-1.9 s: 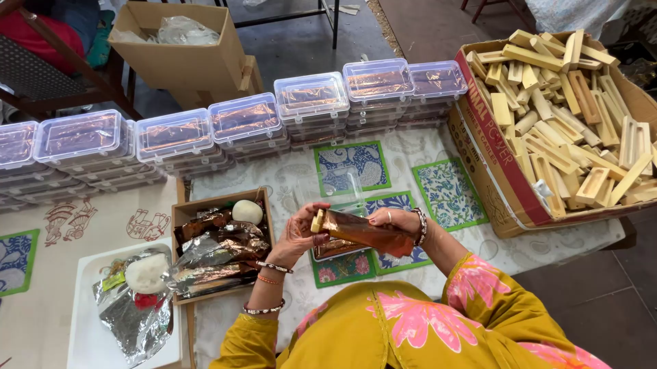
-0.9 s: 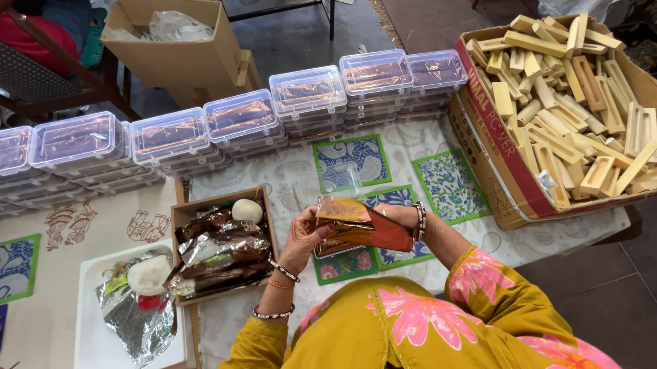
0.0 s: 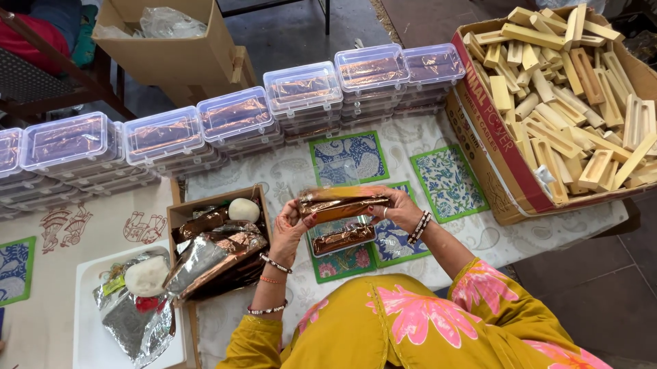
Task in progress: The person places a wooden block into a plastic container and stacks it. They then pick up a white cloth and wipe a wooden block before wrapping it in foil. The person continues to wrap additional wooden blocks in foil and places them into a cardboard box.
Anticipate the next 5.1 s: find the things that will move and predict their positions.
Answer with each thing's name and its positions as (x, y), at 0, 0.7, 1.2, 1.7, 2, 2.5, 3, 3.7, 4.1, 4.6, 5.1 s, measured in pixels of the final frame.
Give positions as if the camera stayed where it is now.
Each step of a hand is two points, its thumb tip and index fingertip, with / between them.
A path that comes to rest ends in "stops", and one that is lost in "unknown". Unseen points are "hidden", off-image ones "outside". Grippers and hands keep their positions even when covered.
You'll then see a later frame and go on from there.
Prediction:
copper foil-wrapped wooden block: (342, 204) (341, 194) (341, 219) (337, 221) (336, 221) (337, 222) (337, 223) (336, 223) (335, 223) (335, 222) (332, 226)
left hand: (315, 215)/(309, 200) (313, 197)/(312, 190) (319, 220)/(315, 221) (316, 229)/(303, 206) (317, 232)/(296, 202) (318, 232)/(302, 209) (319, 232)/(304, 210) (319, 232)/(305, 210) (320, 232)/(305, 210) (319, 231)/(305, 210) (308, 218)/(299, 206)
right hand: (372, 208)/(364, 195) (366, 176)/(360, 181) (360, 205)/(359, 207) (359, 209)/(360, 206) (358, 207)/(359, 206) (360, 207)/(359, 206) (364, 212)/(358, 207) (363, 222)/(360, 212) (363, 225)/(358, 210) (358, 222)/(356, 210) (353, 216)/(353, 204)

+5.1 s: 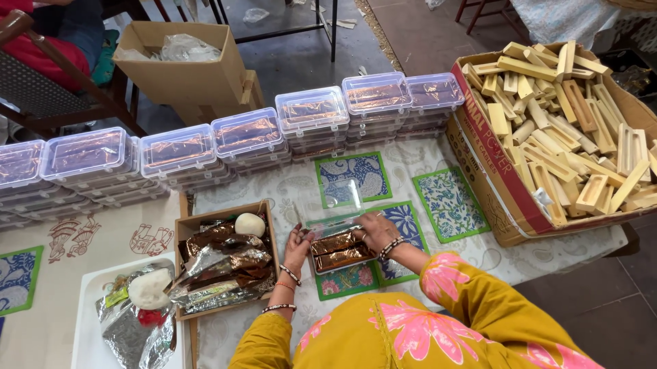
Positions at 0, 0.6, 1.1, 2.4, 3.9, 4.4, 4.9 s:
copper foil-wrapped wooden block: (335, 243) (339, 246) (337, 245) (338, 240) (365, 210) (337, 184) (285, 177)
clear plastic lidded container: (339, 247) (341, 249) (338, 249) (340, 245) (368, 215) (341, 188) (289, 182)
left hand: (312, 234)/(302, 222) (313, 239)/(308, 228) (319, 256)/(305, 245) (323, 255)/(306, 236) (347, 230)/(339, 222) (316, 208)/(309, 204) (266, 200)/(267, 196)
right hand: (356, 232)/(356, 221) (364, 216)/(361, 210) (365, 243)/(369, 235) (367, 242)/(364, 238) (402, 213)/(397, 200) (401, 204)/(391, 203) (389, 227)/(384, 231)

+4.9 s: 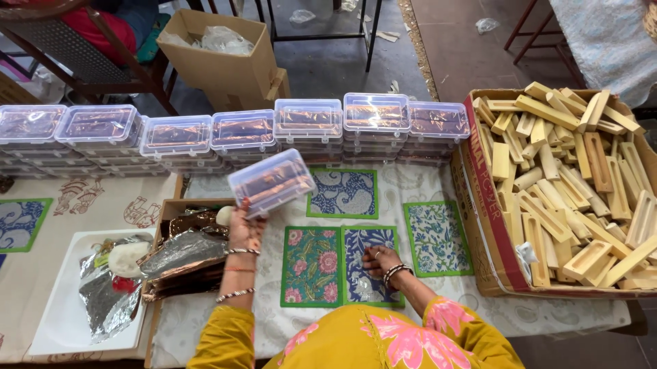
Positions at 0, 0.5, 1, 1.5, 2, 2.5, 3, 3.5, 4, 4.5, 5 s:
copper foil-wrapped wooden block: (269, 178) (221, 135) (231, 118) (235, 116) hidden hidden hidden hidden hidden hidden hidden
clear plastic lidded container: (271, 183) (223, 139) (231, 122) stops
grooved wooden block: hidden hidden hidden hidden (542, 207) (542, 207) (542, 207) (542, 207) (541, 178) (387, 216) (387, 216)
left hand: (244, 196)/(249, 192) (192, 146)/(195, 149) (215, 130)/(195, 125) (221, 134)/(201, 123) (316, 247)/(309, 224) (314, 268)/(312, 247) stops
right hand: (371, 248)/(366, 251) (371, 248)/(365, 251) (370, 248)/(364, 250) (369, 248)/(364, 250) (369, 248)/(364, 250) (407, 230)/(403, 225) (531, 264)/(551, 246) (530, 241)/(552, 229) (556, 195)/(557, 191) (482, 175)/(480, 169) (468, 121)/(488, 105)

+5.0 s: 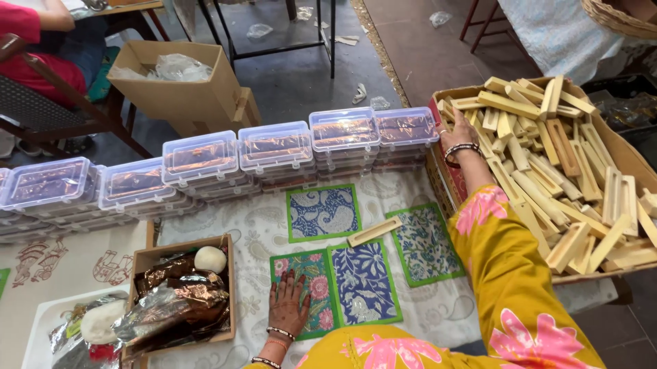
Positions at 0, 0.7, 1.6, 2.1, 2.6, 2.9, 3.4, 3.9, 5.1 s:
grooved wooden block: (374, 232) (374, 232) (374, 232) (374, 232) (374, 232) (376, 234) (362, 276) (344, 292) (336, 278)
grooved wooden block: hidden (456, 128) (336, 236) stops
small white cloth: hidden hidden hidden (510, 248) (374, 225) (354, 240) (337, 287) (344, 271) (354, 252)
left hand: (307, 296)/(301, 275) (308, 295)/(302, 274) (306, 299)/(301, 277) (307, 299)/(302, 278) (307, 300)/(302, 278) (307, 300)/(302, 278) (338, 299)/(328, 269) (331, 292)/(337, 289) (332, 298)/(335, 292)
right hand: (438, 126)/(455, 108) (444, 133)/(454, 123) (489, 234)/(494, 228) (516, 259)/(516, 252) (387, 225)/(385, 223) (365, 247)/(356, 233) (355, 290)/(340, 285) (363, 275)/(359, 264) (370, 272)/(362, 260)

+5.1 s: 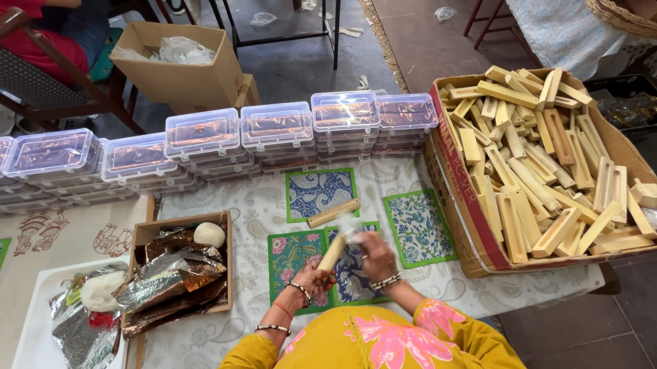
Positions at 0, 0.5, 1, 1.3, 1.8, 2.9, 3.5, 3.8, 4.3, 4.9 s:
grooved wooden block: (332, 254) (332, 246) (345, 248) (344, 260) (344, 260) hidden hidden hidden hidden hidden
grooved wooden block: (334, 213) (334, 213) (334, 213) (334, 213) (338, 213) (351, 206) (337, 211) (333, 200) (338, 201) (339, 214)
small white cloth: (350, 228) (338, 215) (366, 213) (371, 226) (371, 225) (334, 210) (342, 180) (323, 205) (324, 217) (334, 196)
left hand: (327, 274)/(331, 269) (332, 265)/(334, 253) (331, 266)/(334, 261) (320, 242)/(321, 234) (317, 223)/(319, 214) (338, 229)/(337, 229) (325, 220)/(332, 223) (339, 228)/(335, 224) (339, 239)/(337, 231) (331, 222)/(337, 224)
right hand: (364, 247)/(358, 235) (352, 231)/(341, 221) (373, 217)/(374, 211) (376, 231)/(376, 224) (376, 230)/(376, 223) (350, 217)/(344, 205) (359, 196)/(351, 183) (339, 218)/(333, 209) (335, 230)/(327, 221) (350, 211)/(344, 200)

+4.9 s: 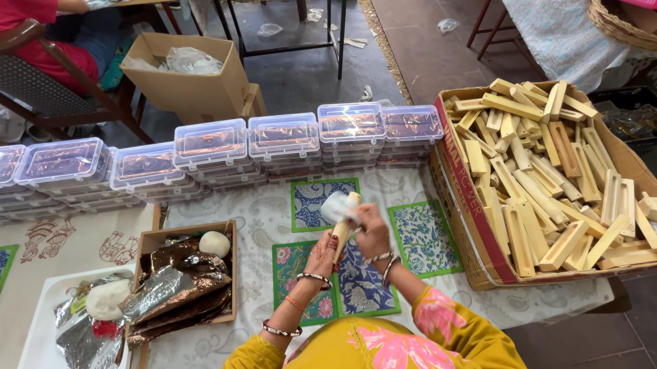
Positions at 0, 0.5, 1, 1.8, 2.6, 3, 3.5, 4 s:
grooved wooden block: (343, 228) (342, 221) (344, 220) (343, 201) (341, 231) (341, 232) (343, 241) (306, 230)
small white cloth: (338, 208) (337, 205) (332, 214) (328, 214) (344, 198) (339, 206) (350, 210) (385, 221)
left hand: (334, 235)/(340, 236) (337, 232)/(335, 237) (324, 232)/(335, 239) (338, 231)/(337, 234) (342, 246)/(343, 239) (342, 257)/(337, 234) (337, 244)/(344, 246) (304, 244)/(298, 240)
right hand: (353, 224)/(348, 212) (354, 219)/(347, 210) (347, 231)/(341, 219) (348, 231)/(340, 218) (357, 219)/(348, 205) (351, 222)/(348, 211) (359, 227)/(356, 216) (385, 228)/(387, 221)

